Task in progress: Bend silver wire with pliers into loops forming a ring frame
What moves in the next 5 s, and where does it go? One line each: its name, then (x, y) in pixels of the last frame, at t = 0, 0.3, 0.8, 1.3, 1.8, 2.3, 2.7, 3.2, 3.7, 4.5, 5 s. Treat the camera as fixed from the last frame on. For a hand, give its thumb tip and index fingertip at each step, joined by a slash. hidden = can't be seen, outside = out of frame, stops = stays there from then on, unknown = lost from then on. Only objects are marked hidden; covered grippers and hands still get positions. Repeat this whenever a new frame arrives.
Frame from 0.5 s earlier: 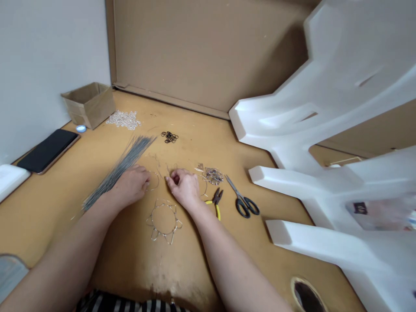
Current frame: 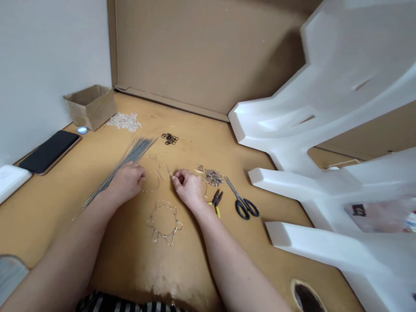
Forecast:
curved silver wire strand: (206, 185) (205, 185) (189, 192) (187, 183) (187, 178) (174, 193) (172, 189) (171, 193) (172, 192) (173, 187) (171, 188)
left hand: (140, 176)/(142, 181) (133, 170)/(135, 174) (139, 174)/(141, 178) (138, 172)/(140, 177) (148, 174)/(150, 178) (164, 177)/(167, 179) (164, 184)/(163, 185) (163, 189)/(161, 185) (163, 188)/(163, 191) (165, 188)/(163, 187) (167, 190)/(163, 188)
right hand: (174, 176)/(173, 180) (178, 178)/(175, 181) (199, 180)/(200, 184) (189, 193)/(188, 195) (197, 182)/(195, 186) (190, 181)/(191, 186) (180, 184)/(183, 188) (182, 184)/(184, 188) (182, 184)/(185, 188) (179, 187)/(181, 192) (178, 188)/(177, 188)

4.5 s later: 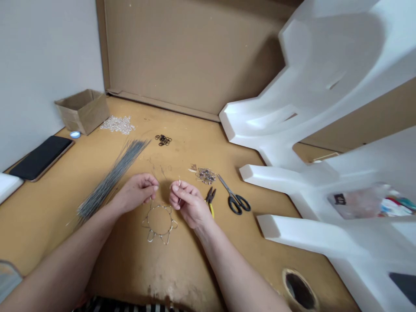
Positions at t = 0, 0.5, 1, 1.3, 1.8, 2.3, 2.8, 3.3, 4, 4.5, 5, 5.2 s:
bundle of straight gray wires: (113, 177) (113, 177) (113, 177) (113, 177) (113, 177) (113, 177) (116, 165) (122, 160) (121, 158) (110, 175) stops
curved silver wire strand: (166, 186) (164, 187) (160, 194) (160, 195) (161, 197) (163, 195) (173, 200) (195, 231) (182, 206) (173, 189) (168, 187) (131, 150)
left hand: (158, 188)/(156, 187) (160, 189)/(156, 188) (164, 198)/(159, 197) (164, 199)/(160, 200) (164, 202)/(159, 199) (166, 198)/(161, 199) (138, 175)/(138, 176) (117, 171)/(122, 171) (115, 172)/(120, 170) (168, 189)/(166, 199) (161, 189)/(157, 187) (144, 169)/(140, 167)
right hand: (171, 186)/(174, 191) (171, 186)/(170, 187) (160, 195)/(162, 198) (162, 195)/(162, 198) (163, 196)/(162, 199) (165, 194)/(164, 196) (175, 196)/(175, 202) (210, 229)/(209, 241) unknown

